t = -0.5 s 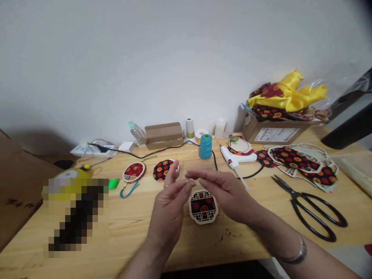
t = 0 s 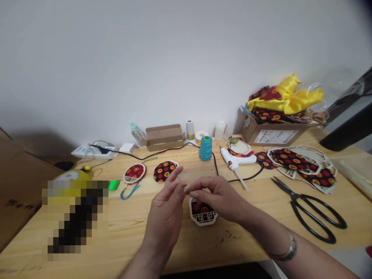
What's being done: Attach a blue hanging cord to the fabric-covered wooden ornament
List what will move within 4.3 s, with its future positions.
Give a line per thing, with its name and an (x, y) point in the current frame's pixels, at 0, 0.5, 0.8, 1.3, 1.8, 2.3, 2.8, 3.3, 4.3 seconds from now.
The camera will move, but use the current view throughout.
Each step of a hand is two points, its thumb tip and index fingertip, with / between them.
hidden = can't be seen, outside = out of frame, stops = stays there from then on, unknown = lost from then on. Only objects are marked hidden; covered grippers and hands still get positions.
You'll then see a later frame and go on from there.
thin blue cord: (185, 188) (192, 179) (194, 176) (193, 176) (194, 181) (205, 178) (206, 181) (200, 183) (195, 184)
left hand: (183, 183)/(187, 185) (174, 183)/(177, 184) (172, 184)/(174, 185) (168, 186)/(171, 188) unknown
right hand: (190, 193)/(185, 196) (208, 172)/(208, 177) (214, 164)/(214, 168) (216, 162)/(218, 168) (214, 167)/(215, 173) (209, 173)/(208, 179) (209, 177)/(205, 174) (211, 159)/(208, 162) (222, 95)/(220, 94)

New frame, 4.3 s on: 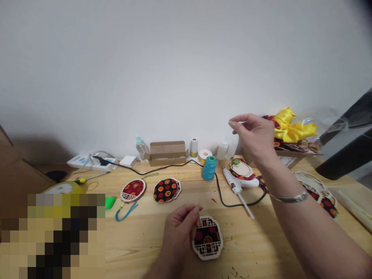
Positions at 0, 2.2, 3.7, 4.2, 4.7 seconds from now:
large black scissors: hidden (313, 242) hidden hidden (235, 241)
left hand: (201, 207)/(203, 209) (200, 205)/(203, 207) (201, 205)/(203, 208) (205, 211)/(208, 216) (207, 212)/(210, 219)
right hand: (232, 122)/(230, 121) (313, 243)/(309, 234) unknown

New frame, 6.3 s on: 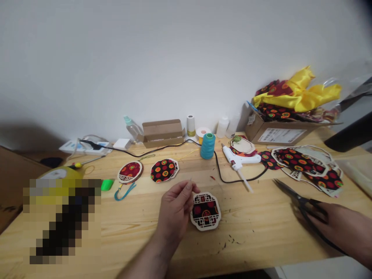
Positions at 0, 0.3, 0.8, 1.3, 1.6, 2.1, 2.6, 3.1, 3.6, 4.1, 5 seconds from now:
large black scissors: (295, 211) (308, 209) stops
thin blue cord: (191, 181) (193, 181) (196, 183) (199, 185) (207, 191) (201, 186) (208, 193) (209, 197) (214, 195) (209, 192) (207, 190)
left hand: (193, 183)/(197, 188) (195, 184)/(197, 188) (197, 185)/(200, 191) (199, 187)/(207, 192) (207, 191)/(213, 193) (197, 186)/(201, 188) (207, 196)/(210, 201) (218, 210)/(223, 215) (217, 209)/(220, 214) (206, 193)/(210, 197) (205, 192)/(208, 198)

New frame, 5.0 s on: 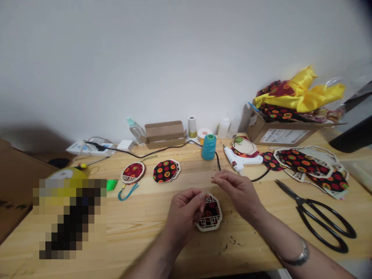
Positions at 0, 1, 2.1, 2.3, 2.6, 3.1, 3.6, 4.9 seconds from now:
left hand: (206, 193)/(209, 199) (203, 188)/(203, 195) (208, 193)/(210, 207) (209, 194)/(210, 207) (210, 195)/(212, 204) (212, 198)/(211, 209) (207, 192)/(212, 209) (207, 194)/(211, 195)
right hand: (215, 181)/(213, 185) (208, 193)/(209, 196) (212, 193)/(216, 198) (212, 194)/(216, 198) (212, 194)/(215, 196) (211, 195)/(210, 197) (214, 188)/(217, 196) (218, 181)/(212, 180)

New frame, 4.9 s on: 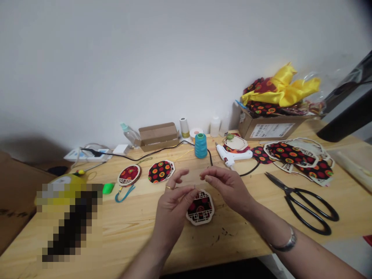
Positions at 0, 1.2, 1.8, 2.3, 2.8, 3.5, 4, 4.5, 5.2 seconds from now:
thin blue cord: (199, 185) (170, 181) (174, 184) (166, 194) (170, 190) (178, 180) (190, 185) (190, 187) (193, 191)
left hand: (196, 189)/(199, 190) (142, 186)/(143, 198) unknown
right hand: (206, 177)/(200, 176) (194, 170)/(194, 175) (199, 112)/(196, 116) (226, 156)/(210, 151) (168, 187)/(157, 176) (203, 169)/(205, 174) (202, 174)/(205, 181) (193, 189)/(194, 202) (200, 179)/(197, 182)

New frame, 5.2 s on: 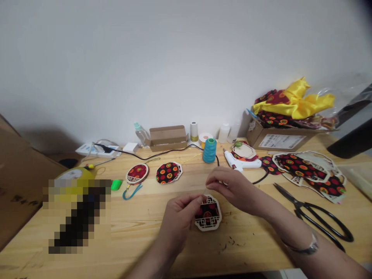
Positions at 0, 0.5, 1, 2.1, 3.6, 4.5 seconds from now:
large black scissors: (309, 215) (309, 216) (310, 237) (235, 224) (303, 225) (304, 227)
thin blue cord: (205, 195) (199, 193) (204, 197) (204, 204) hidden (204, 205)
left hand: (206, 197)/(210, 199) (199, 192)/(202, 193) (204, 196)/(208, 196) (209, 205)/(215, 206) (173, 180)/(195, 187) (205, 205)/(210, 196)
right hand: (212, 183)/(209, 186) (314, 221)/(311, 218) (300, 245)/(292, 217) (228, 233)/(232, 235) (291, 215)/(292, 217) (206, 205)/(207, 210)

